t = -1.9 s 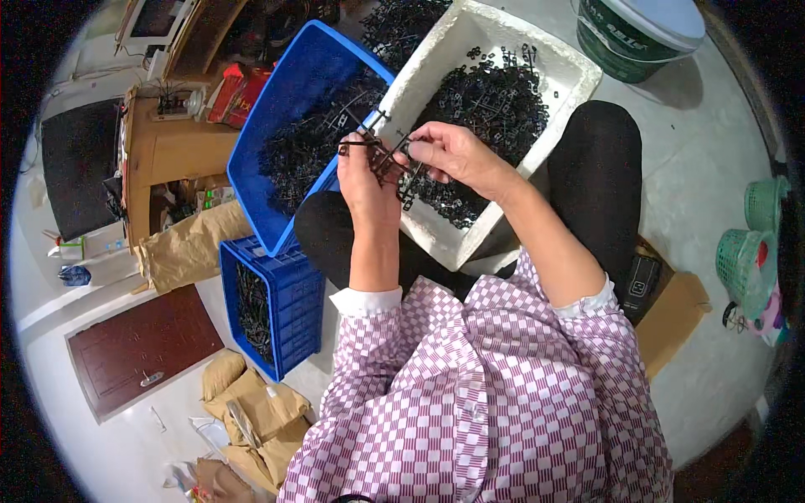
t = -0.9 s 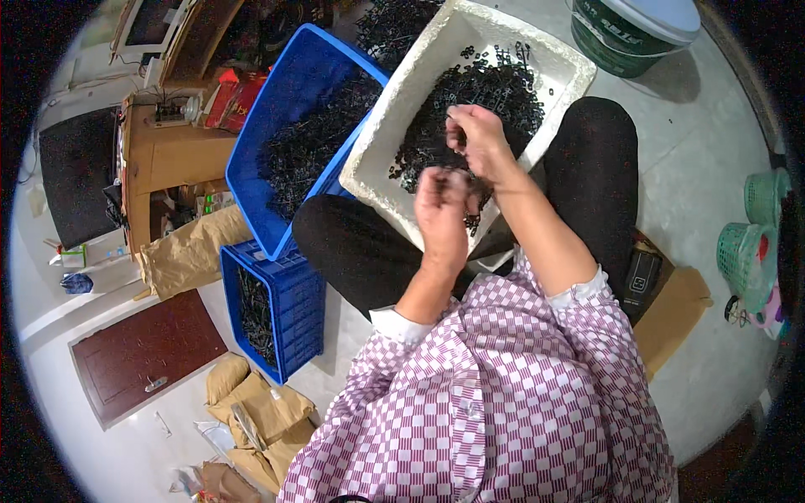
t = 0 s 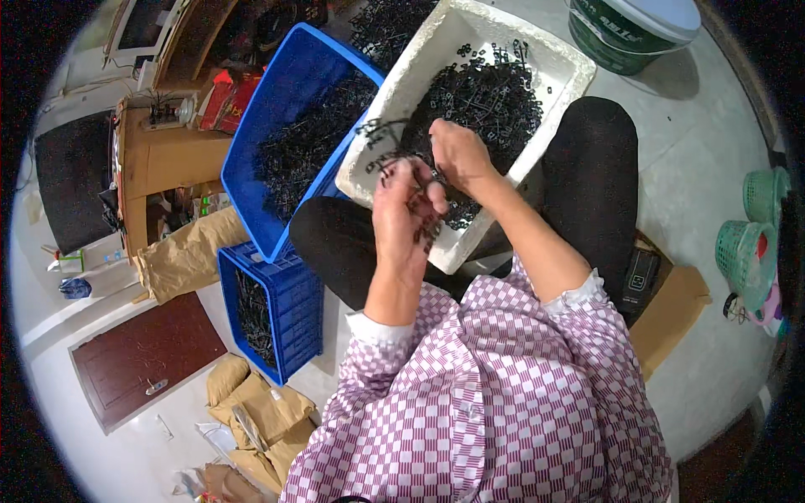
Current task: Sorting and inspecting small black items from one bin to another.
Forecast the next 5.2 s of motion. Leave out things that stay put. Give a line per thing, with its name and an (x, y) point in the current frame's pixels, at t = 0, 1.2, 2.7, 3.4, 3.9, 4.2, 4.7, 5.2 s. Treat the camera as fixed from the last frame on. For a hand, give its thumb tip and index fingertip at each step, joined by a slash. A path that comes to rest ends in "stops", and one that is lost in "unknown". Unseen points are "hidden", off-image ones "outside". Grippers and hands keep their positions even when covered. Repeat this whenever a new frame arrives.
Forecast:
bunch of black plastic sprues: (402, 163) (380, 141) (402, 154) (415, 167) (427, 189) (436, 195) (422, 202) (465, 220)
left hand: (391, 159)/(407, 162) (341, 138)/(353, 133) (398, 151)/(405, 158) (413, 161)/(418, 171) (421, 174)/(425, 186) (426, 179)/(431, 190) (419, 182)/(424, 193) (463, 203)/(463, 213)
right hand: (433, 147)/(433, 138) (415, 137)/(412, 134) (429, 126)/(427, 139) (419, 127)/(417, 137) (434, 113)/(428, 132) (420, 122)/(420, 130) (428, 118)/(430, 137) (447, 112)/(446, 125)

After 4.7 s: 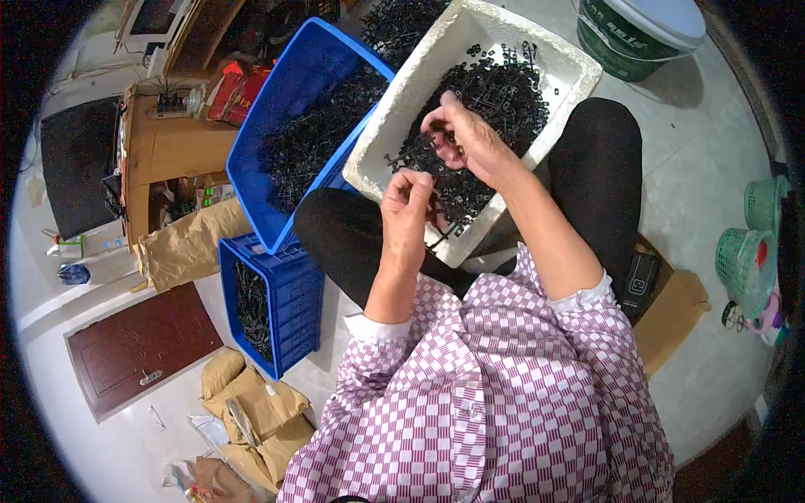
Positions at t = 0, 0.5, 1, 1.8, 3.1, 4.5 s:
bunch of black plastic sprues: (428, 195) (469, 214) (421, 165) (426, 166) (402, 159) (379, 154)
left hand: (425, 175)/(430, 186) (468, 198)/(468, 208) (409, 155)/(415, 162) (412, 154)/(419, 160) (383, 141)/(391, 148) (359, 135)/(365, 140)
right hand: (436, 113)/(437, 132) (455, 109)/(453, 121) (424, 132)/(416, 133) (424, 129)/(417, 129) (434, 120)/(426, 130) (407, 149)/(408, 153)

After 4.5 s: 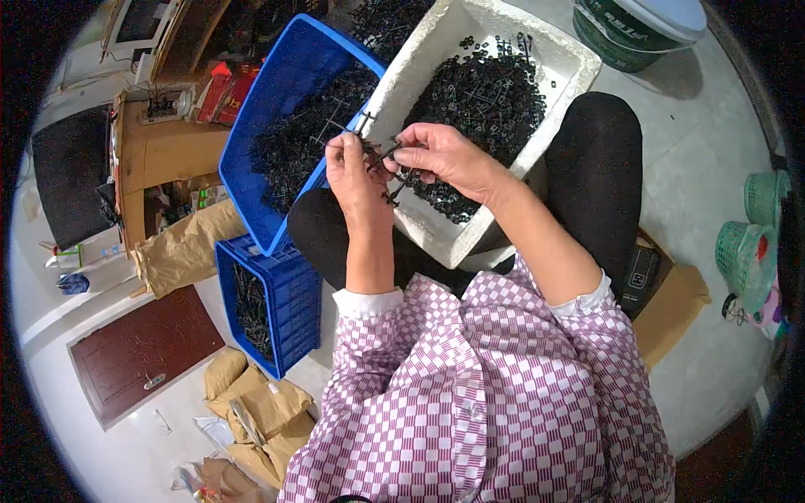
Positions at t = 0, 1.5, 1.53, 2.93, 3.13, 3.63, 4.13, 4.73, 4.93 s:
bunch of black plastic sprues: hidden hidden hidden hidden (457, 75) (418, 67) (389, 99) (388, 127) (381, 130)
left hand: (348, 134)/(355, 139) (328, 135)/(338, 138) (328, 135)/(338, 138) (464, 98)/(471, 86) (465, 99)/(475, 89) (425, 77)/(422, 72) (380, 97)/(383, 86) (368, 114)/(385, 109) (358, 117)/(371, 119)
right hand: (399, 148)/(400, 151) (415, 123)/(414, 137) (411, 127)/(411, 141) (418, 211)/(412, 199) (418, 208)/(409, 195) (425, 177)/(424, 165) (448, 96)/(435, 101) (432, 106)/(420, 110) (467, 87)/(440, 102)

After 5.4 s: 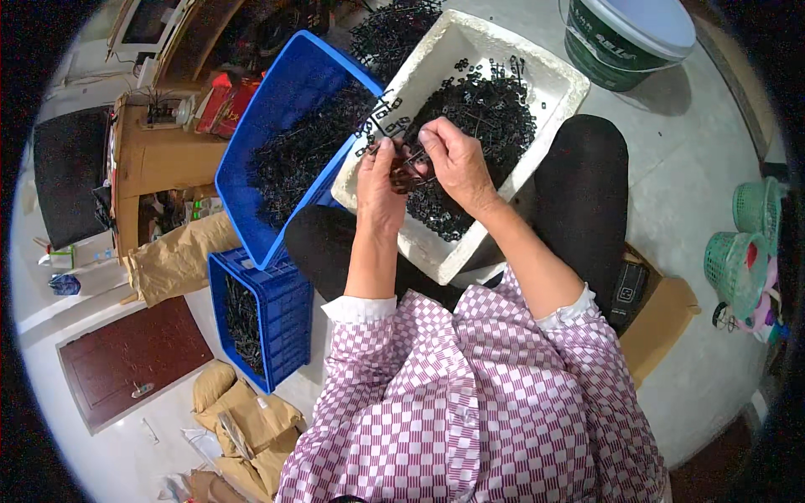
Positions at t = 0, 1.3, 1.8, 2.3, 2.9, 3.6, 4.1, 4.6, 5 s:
bunch of black plastic sprues: (395, 151) (430, 184) (430, 199) (396, 189) (408, 190) (429, 203) (387, 167) (389, 159) (388, 161)
left hand: (381, 139)/(396, 141) (419, 166)/(430, 178) (424, 175)/(431, 185) (388, 180)/(401, 189) (398, 177)/(409, 189) (425, 183)/(431, 196) (375, 155)/(392, 160) (381, 154)/(394, 160) (388, 152)/(396, 159)
right hand: (421, 137)/(425, 138) (434, 119)/(429, 128) (442, 119)/(438, 131) (431, 127)/(424, 140) (424, 147)/(434, 140) (448, 118)/(444, 131) (420, 137)/(413, 150) (428, 141)/(428, 143) (406, 159)/(405, 168)

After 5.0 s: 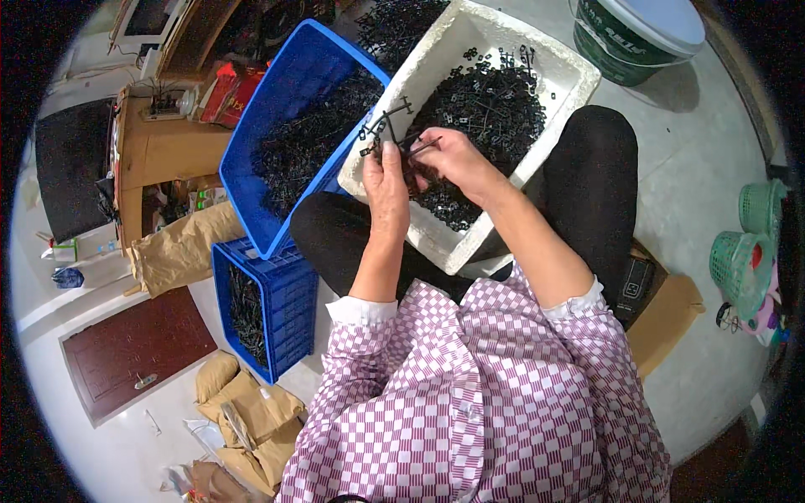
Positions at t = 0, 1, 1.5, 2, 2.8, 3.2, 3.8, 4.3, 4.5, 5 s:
bunch of black plastic sprues: (395, 148) (381, 148) (384, 154) (365, 159) (406, 156) (395, 130) (386, 147) (403, 155) (410, 152) (379, 153)
left hand: (395, 139)/(403, 147) (363, 137)/(378, 142) (362, 142)/(378, 146) (328, 150)/(349, 148) (361, 140)/(394, 145) (376, 136)/(390, 129) (360, 138)/(372, 139) (380, 143)/(395, 140) (385, 143)/(399, 145) (358, 143)/(370, 140)
right hand: (413, 147)/(412, 156) (427, 140)/(429, 137) (421, 148)/(417, 156) (401, 161)/(400, 167) (431, 123)/(424, 129) (438, 123)/(422, 123) (420, 128)/(414, 136) (423, 133)/(421, 144) (455, 109)/(447, 117) (402, 164)/(398, 157)

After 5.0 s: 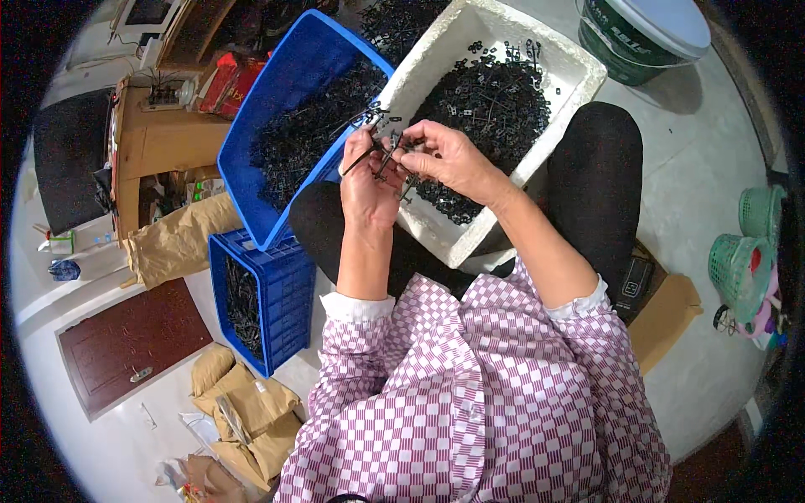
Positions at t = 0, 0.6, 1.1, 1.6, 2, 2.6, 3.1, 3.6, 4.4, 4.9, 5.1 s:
bunch of black plastic sprues: (380, 143) (411, 136) (454, 183) (369, 148) (392, 141) (391, 142) (406, 138) (422, 163) (423, 166) (440, 176) (444, 196)
left hand: (359, 133)/(371, 131) (402, 136)/(413, 141) (441, 170)/(445, 174) (339, 136)/(347, 135) (380, 133)/(390, 140) (380, 136)/(388, 142) (391, 137)/(400, 139) (404, 136)/(423, 147) (397, 145)/(409, 155) (424, 143)/(435, 159) (425, 151)/(435, 165)
right hand: (403, 155)/(399, 149) (428, 140)/(426, 142) (456, 112)/(455, 117) (415, 141)/(413, 155) (452, 122)/(450, 132) (417, 148)/(417, 141) (447, 105)/(436, 121) (429, 119)/(432, 128) (451, 105)/(448, 118) (437, 119)/(435, 129) (461, 101)/(455, 110)

